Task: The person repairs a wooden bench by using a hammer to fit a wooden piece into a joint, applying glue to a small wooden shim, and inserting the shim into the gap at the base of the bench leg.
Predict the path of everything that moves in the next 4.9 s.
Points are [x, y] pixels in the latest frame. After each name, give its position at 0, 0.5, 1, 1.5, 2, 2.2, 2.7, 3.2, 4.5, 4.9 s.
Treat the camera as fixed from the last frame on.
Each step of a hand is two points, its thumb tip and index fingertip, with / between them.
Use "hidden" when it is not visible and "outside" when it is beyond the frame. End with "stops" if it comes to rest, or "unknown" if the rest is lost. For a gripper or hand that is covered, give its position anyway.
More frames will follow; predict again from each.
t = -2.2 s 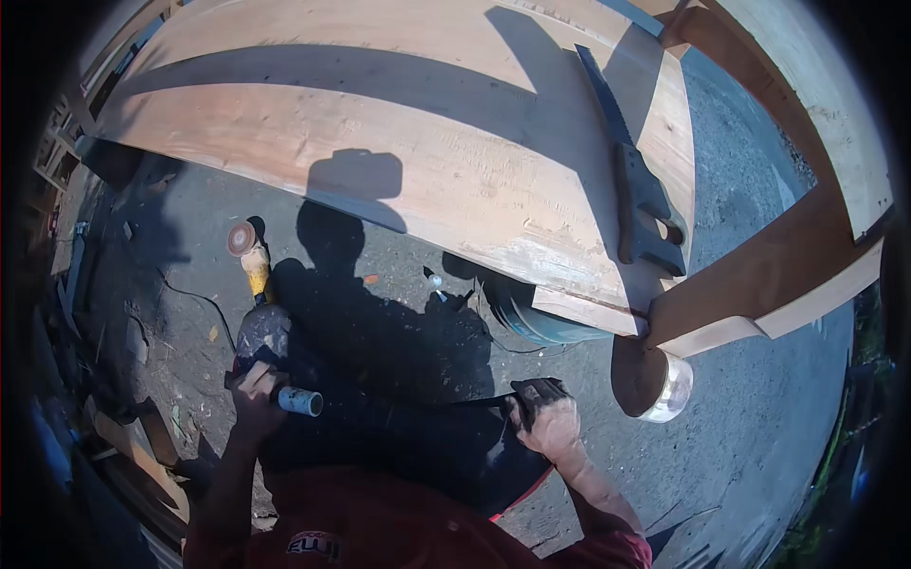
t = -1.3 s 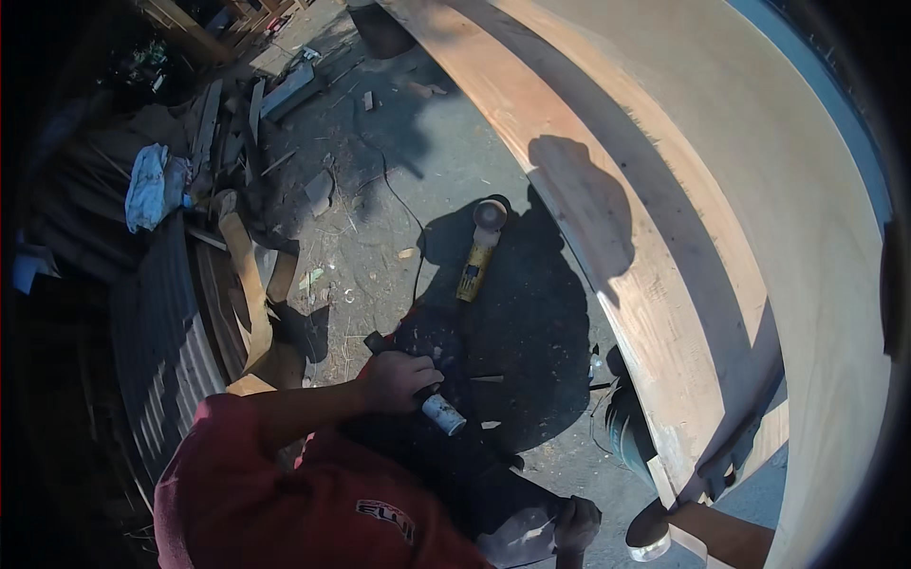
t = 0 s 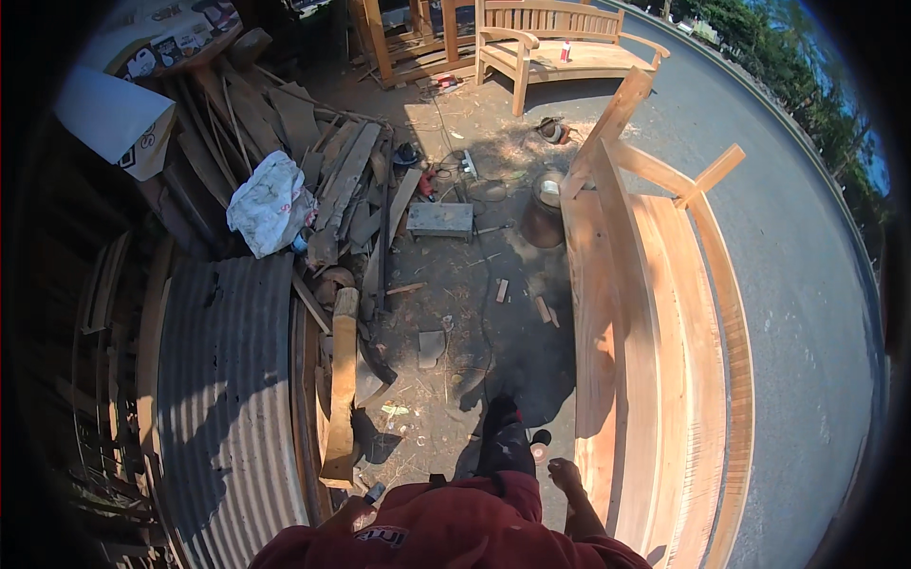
chisel with white-capped handle: [369, 498] [416, 343] [410, 248] [402, 186] [438, 117] [442, 114] [423, 95] [436, 82] [491, 91] [506, 96]
left hand: [379, 510]/[371, 509] [433, 347]/[423, 357] [423, 250]/[413, 259] [414, 185]/[407, 193] [451, 117]/[448, 120] [453, 112]/[447, 120] [436, 92]/[432, 96] [440, 78]/[440, 83] [489, 87]/[491, 94] [503, 94]/[505, 99]
right hand: [548, 469]/[550, 465] [560, 326]/[556, 326] [568, 259]/[571, 264] [540, 178]/[543, 179] [538, 108]/[541, 109] [530, 110]/[531, 111] [518, 85]/[519, 88] [463, 63]/[466, 65] [456, 64]/[457, 64] [446, 128]/[444, 132]

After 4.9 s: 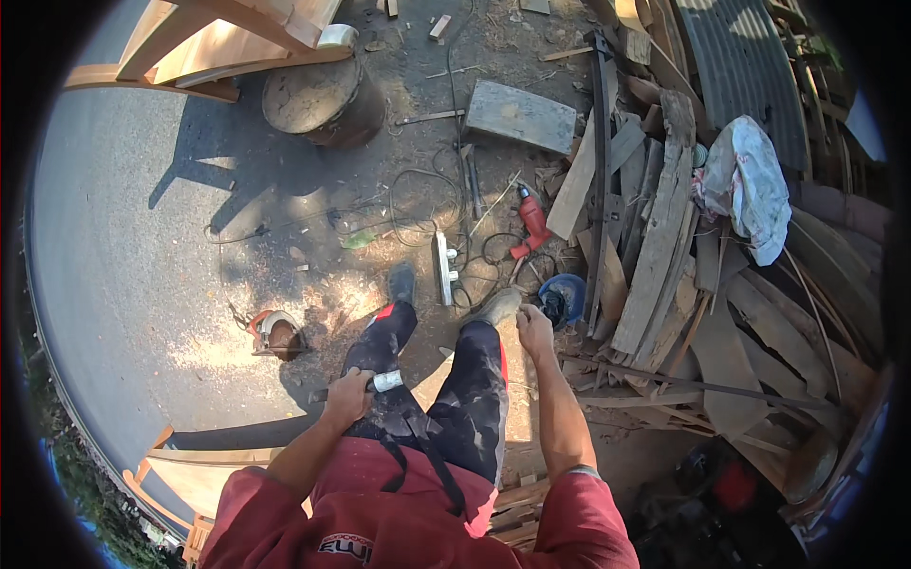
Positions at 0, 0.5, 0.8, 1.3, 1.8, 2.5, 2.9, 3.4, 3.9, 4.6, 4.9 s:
chisel with white-capped handle: [369, 385] [380, 396] [401, 375] [377, 227] [383, 44] outside outside hidden hidden hidden hidden
claw hammer with dark handle: [473, 181] [469, 170] [520, 203] hidden hidden outside outside hidden hidden hidden hidden
left hand: [374, 393]/[373, 377] [390, 381]/[380, 374] [414, 374]/[406, 363] [394, 228]/[374, 227] [404, 46]/[392, 57] outside outside unknown
right hand: [522, 313]/[524, 308] [471, 183]/[480, 177] [517, 204]/[521, 202] [541, 187]/[554, 186] [559, 70]/[570, 91] [618, 1]/[629, 17] outside outside unknown

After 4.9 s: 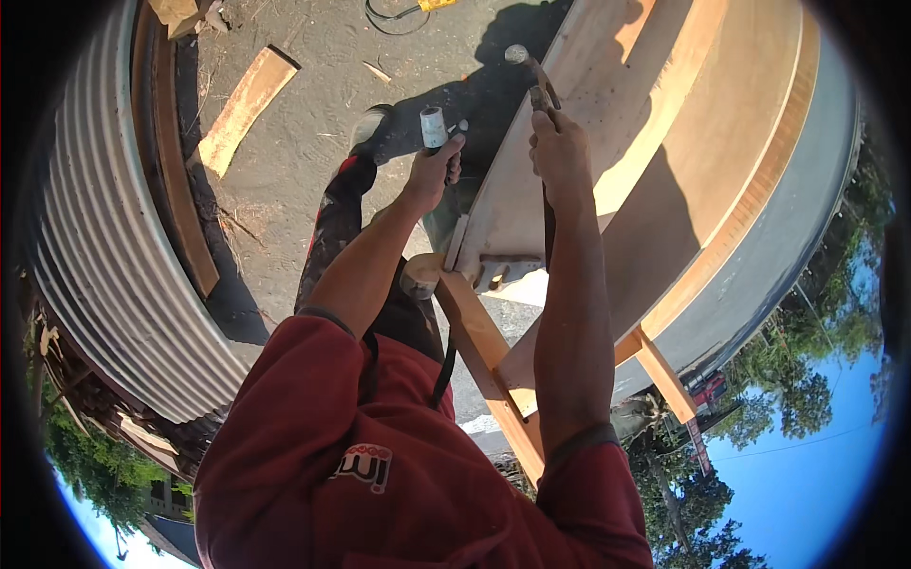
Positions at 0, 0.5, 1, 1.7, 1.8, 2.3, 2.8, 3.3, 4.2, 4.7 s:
chisel with white-capped handle: [434, 151] [450, 147] [460, 159] [484, 156] [482, 158] [481, 161] [481, 162] [480, 173] [448, 157] [458, 162]
claw hammer with dark handle: [547, 131] [541, 117] [543, 119] [569, 89] [572, 87] [559, 90] [526, 105] [523, 136] [516, 79] [531, 66]
left hand: [464, 139]/[459, 155] [472, 134]/[468, 150] [484, 149]/[477, 163] [508, 151]/[503, 168] [507, 152]/[501, 169] [505, 154]/[499, 170] [505, 155]/[500, 171] [505, 165]/[499, 178] [474, 144]/[466, 158] [481, 150]/[478, 168]
right hand: [541, 111]/[535, 113] [544, 92]/[531, 97] [540, 97]/[538, 96] [562, 72]/[571, 73] [564, 69]/[573, 71] [550, 76]/[561, 76] [516, 97]/[518, 89] [511, 127]/[511, 125] [506, 69]/[509, 60] [520, 57]/[527, 52]

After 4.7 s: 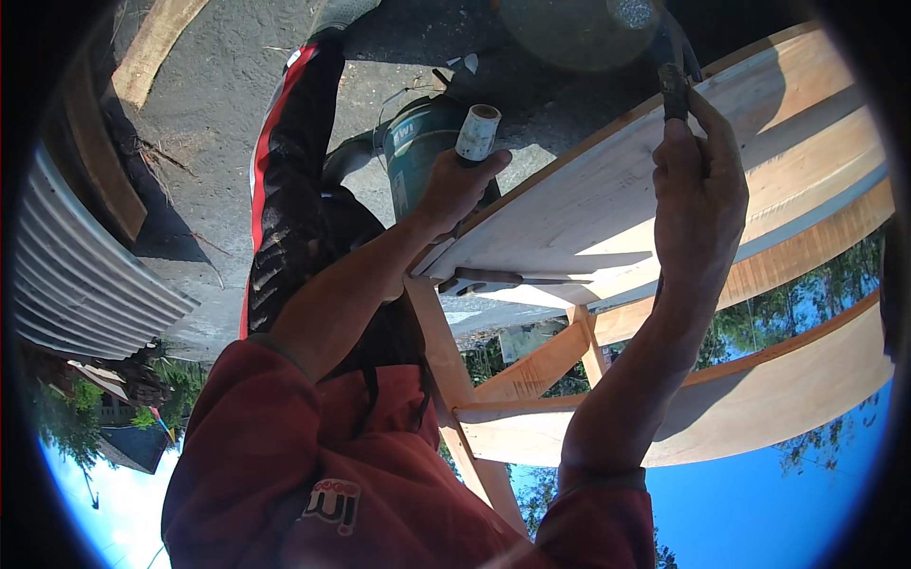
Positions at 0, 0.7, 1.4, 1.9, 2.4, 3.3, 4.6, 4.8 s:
chisel with white-capped handle: [467, 161] [474, 161] [462, 175] [455, 181] [449, 191] [419, 173] [449, 188] [452, 187]
claw hammer with dark handle: [675, 142] [579, 178] [547, 189] [574, 113] [527, 197] [504, 149] [502, 137] [526, 178]
left hand: [507, 157]/[492, 177] [513, 161]/[500, 177] [502, 176]/[489, 187] [490, 179]/[483, 186] [480, 196]/[472, 203] [456, 167]/[445, 181] [479, 189]/[474, 192] [483, 192]/[477, 198]
right hand: [673, 124]/[677, 105] [558, 148]/[553, 127] [525, 160]/[528, 130] [558, 99]/[560, 56] [505, 181]/[512, 138] [483, 134]/[489, 88] [484, 135]/[486, 75] [503, 178]/[515, 127]

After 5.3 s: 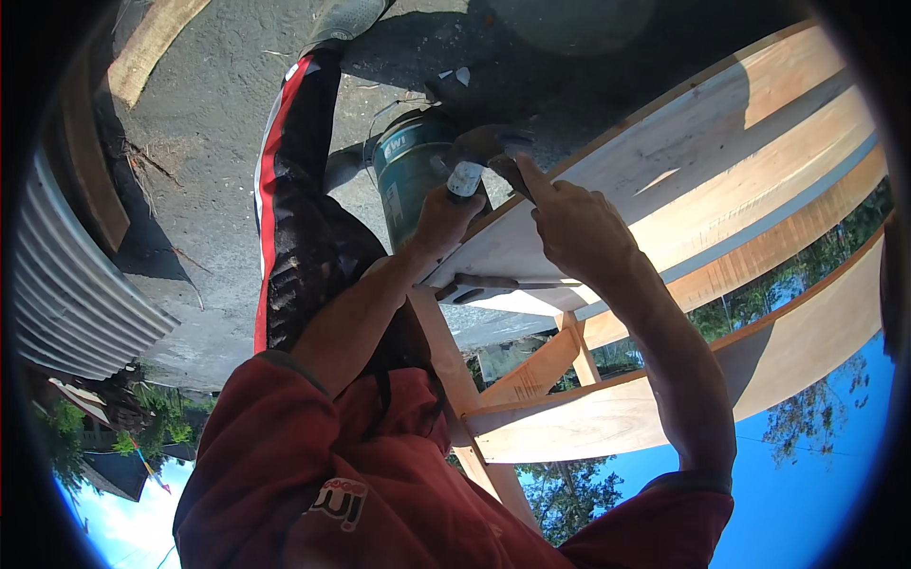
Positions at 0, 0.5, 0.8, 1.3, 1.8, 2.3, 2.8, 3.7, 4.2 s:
chisel with white-capped handle: [457, 196] [455, 197] [451, 204] [450, 203] [442, 207] [429, 221] [423, 219] [438, 166] [455, 163]
claw hammer with dark handle: [548, 209] [571, 140] [546, 185] [543, 195] [561, 187] [500, 253] [523, 231] [603, 212] [607, 191]
left hand: [480, 196]/[474, 198] [478, 203]/[470, 206] [479, 208]/[468, 212] [474, 211]/[463, 215] [466, 211]/[459, 214] [461, 216]/[454, 215] [447, 224]/[441, 228] [472, 156]/[454, 150] [489, 156]/[475, 175]
right hand: [538, 211]/[530, 155] [568, 140]/[563, 73] [547, 184]/[535, 132] [547, 204]/[545, 151] [552, 188]/[556, 126] [509, 240]/[494, 183] [523, 236]/[524, 177] [581, 218]/[597, 177] [585, 193]/[601, 155]

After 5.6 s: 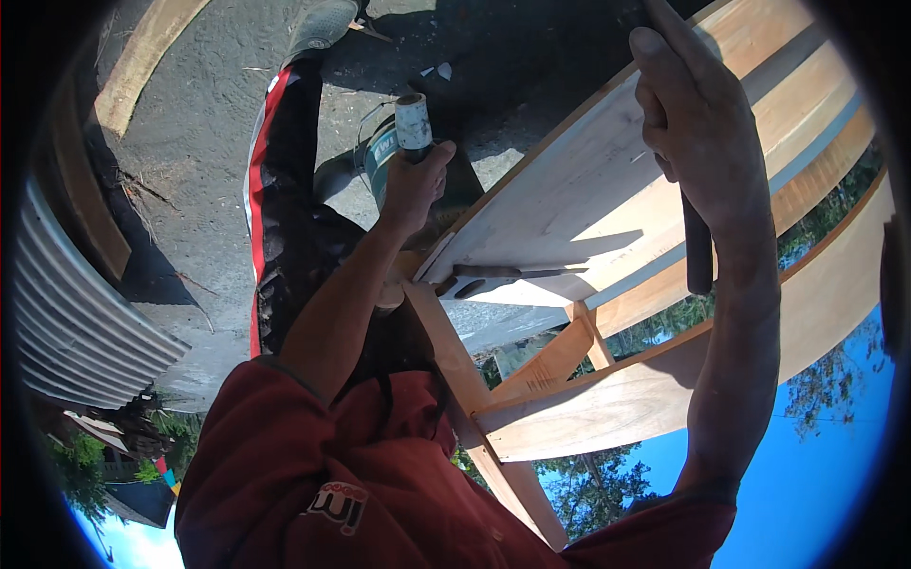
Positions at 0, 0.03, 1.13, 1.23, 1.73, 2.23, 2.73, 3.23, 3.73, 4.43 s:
chisel with white-capped handle: [416, 152] [418, 150] [435, 176] [435, 174] [425, 187] [425, 193] [438, 191] [430, 203] [429, 203] [422, 213]
claw hammer with dark handle: [676, 107] [674, 103] [528, 123] [590, 50] [496, 185] [509, 112] [548, 125] [523, 182] [579, 104] [532, 171]
left hand: [454, 148]/[443, 158] [454, 148]/[444, 156] [464, 170]/[461, 182] [464, 172]/[461, 184] [457, 178]/[446, 191] [457, 187]/[454, 199] [465, 193]/[460, 200] [455, 197]/[450, 206] [454, 204]/[449, 213] [453, 213]/[445, 223]
right hand: [644, 35]/[640, 4] [642, 34]/[639, 5] [504, 120]/[482, 81] [539, 50]/[521, 3] [487, 196]/[465, 149] [500, 111]/[460, 38] [534, 153]/[506, 73] [529, 191]/[485, 127] [548, 138]/[539, 61] [539, 182]/[513, 112]

